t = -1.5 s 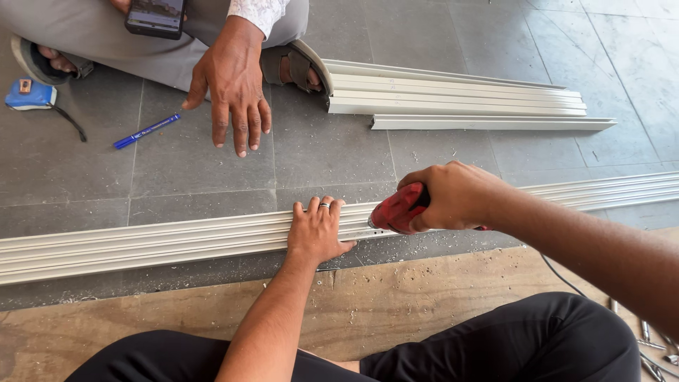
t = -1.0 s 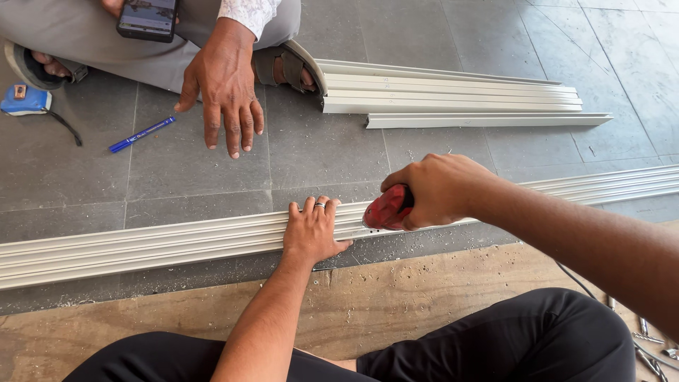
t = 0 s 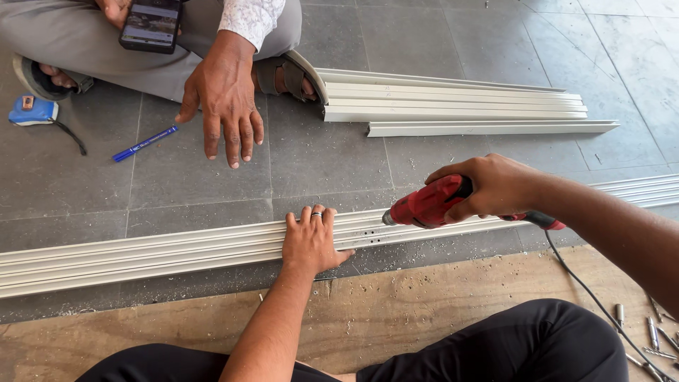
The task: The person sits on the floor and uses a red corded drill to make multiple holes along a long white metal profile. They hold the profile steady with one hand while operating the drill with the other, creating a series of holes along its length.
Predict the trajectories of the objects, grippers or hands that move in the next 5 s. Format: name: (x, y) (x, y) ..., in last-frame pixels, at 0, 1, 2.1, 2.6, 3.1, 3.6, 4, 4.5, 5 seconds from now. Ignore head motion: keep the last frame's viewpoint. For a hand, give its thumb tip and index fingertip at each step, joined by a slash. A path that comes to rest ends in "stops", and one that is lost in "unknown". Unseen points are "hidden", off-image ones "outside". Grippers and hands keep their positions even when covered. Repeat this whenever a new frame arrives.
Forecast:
red corded drill: (446, 202) (441, 198) (413, 206) (421, 200) (438, 201) (438, 202) (427, 200) (409, 206) (409, 204)
right hand: (445, 224)/(428, 181) (439, 216)/(424, 180) (428, 230)/(405, 195) (434, 224)/(414, 184) (439, 221)/(424, 184) (439, 221)/(426, 184) (433, 219)/(419, 188) (423, 226)/(405, 196) (425, 227)/(402, 192)

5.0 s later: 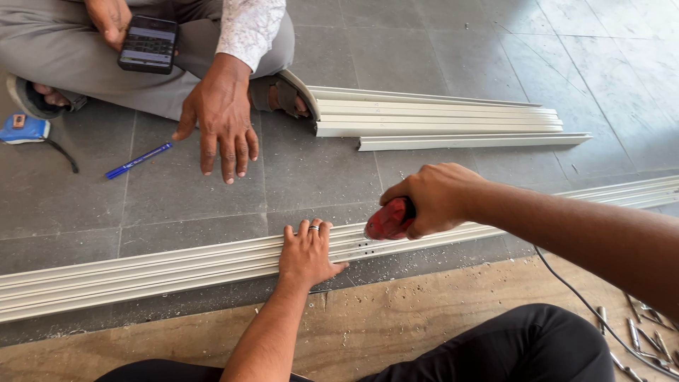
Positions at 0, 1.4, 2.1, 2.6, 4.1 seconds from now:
red corded drill: (398, 218) (438, 203) (430, 205) (428, 207) (423, 201)
right hand: (414, 240)/(390, 206) (435, 224)/(423, 186) (431, 221)/(417, 190) (413, 209)/(422, 201) (422, 214)/(413, 186)

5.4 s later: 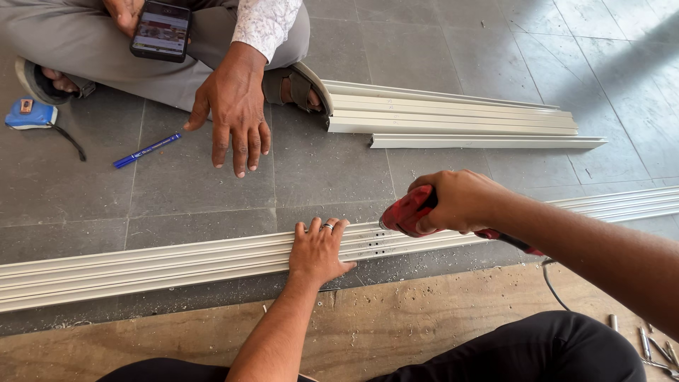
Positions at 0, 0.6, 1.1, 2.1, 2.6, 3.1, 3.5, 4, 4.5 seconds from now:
red corded drill: (420, 210) (409, 212) (410, 209) (441, 205) (439, 205) (428, 205) (410, 209) (400, 209) (482, 181)
right hand: (420, 233)/(411, 200) (423, 233)/(406, 201) (433, 231)/(404, 199) (442, 225)/(425, 189) (444, 223)/(427, 188) (430, 220)/(422, 194) (420, 228)/(406, 197) (426, 231)/(400, 203) (487, 204)/(471, 161)

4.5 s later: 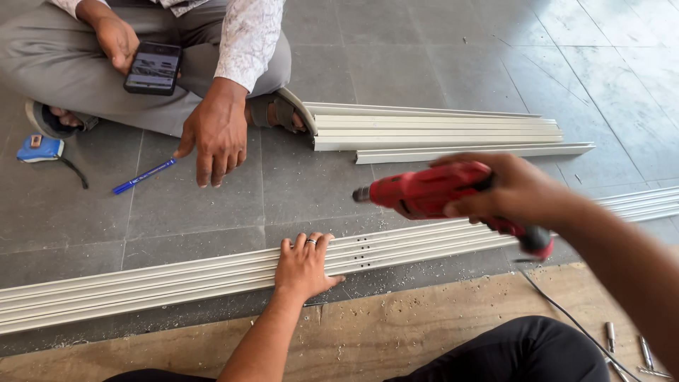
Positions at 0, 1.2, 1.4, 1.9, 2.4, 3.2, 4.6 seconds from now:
red corded drill: (446, 193) (361, 339) (347, 357) (342, 345) (340, 338) (342, 333) (332, 317)
small metal drill bit: hidden (304, 254) (285, 281) (278, 269) (279, 267) hidden hidden
left hand: (343, 284)/(325, 235) (329, 258)/(328, 281) (312, 282)/(311, 300) (312, 268)/(309, 286) (311, 268)/(308, 281) (309, 267)/(305, 282) (326, 276)/(322, 295)
right hand: (448, 215)/(437, 175) outside/(380, 308) outside/(360, 321) (364, 381)/(365, 316) (359, 378)/(360, 315) (357, 379)/(355, 313) (166, 325)/(180, 318)

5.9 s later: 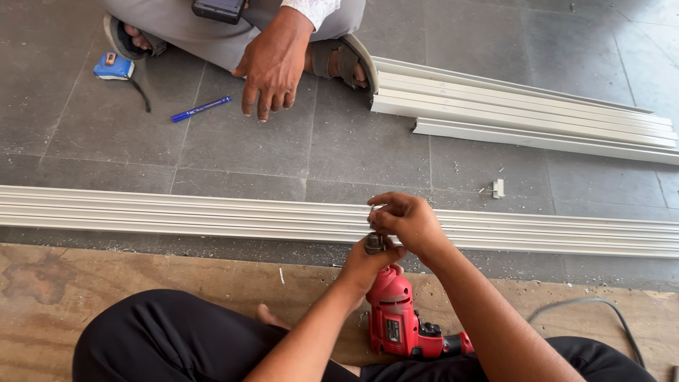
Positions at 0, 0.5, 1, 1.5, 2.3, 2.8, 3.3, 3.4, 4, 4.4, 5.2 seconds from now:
red corded drill: (395, 313) (382, 309) (376, 302) (373, 280) (370, 282) (372, 278) stops
small metal drill bit: (375, 209) (362, 216) (336, 207) (314, 186) (312, 189) hidden hidden hidden hidden hidden hidden
left hand: (399, 249)/(393, 250) (353, 213)/(367, 227) (331, 208)/(340, 220) (308, 188)/(318, 199) (308, 193)/(320, 200) (346, 197)/(350, 214) (354, 213)/(350, 223) (354, 213)/(349, 223) (357, 211)/(352, 223) (356, 211)/(352, 221) (359, 205)/(353, 213)
right hand: (376, 214)/(372, 204) (374, 218)/(376, 200) (410, 348)/(398, 289) (415, 293)/(405, 262) (413, 305)/(409, 283) stops

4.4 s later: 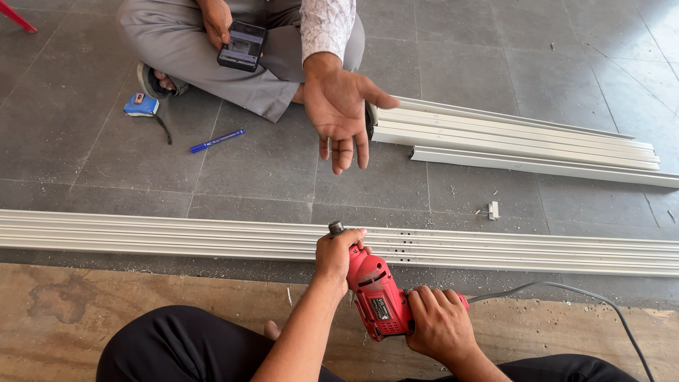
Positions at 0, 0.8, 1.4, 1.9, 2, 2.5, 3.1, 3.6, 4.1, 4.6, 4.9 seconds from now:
small metal drill bit: hidden hidden hidden (318, 202) (317, 200) (321, 202) (324, 207) (333, 206) (332, 206) (324, 206) (324, 205)
left hand: (361, 231)/(357, 241) (363, 226)/(358, 234) (324, 207)/(343, 202) (317, 205)/(328, 187) (317, 203)/(329, 189) (322, 204)/(335, 194) (325, 208)/(337, 199) (352, 214)/(354, 223) (346, 212)/(355, 227) (318, 205)/(335, 211) (317, 204)/(335, 210)

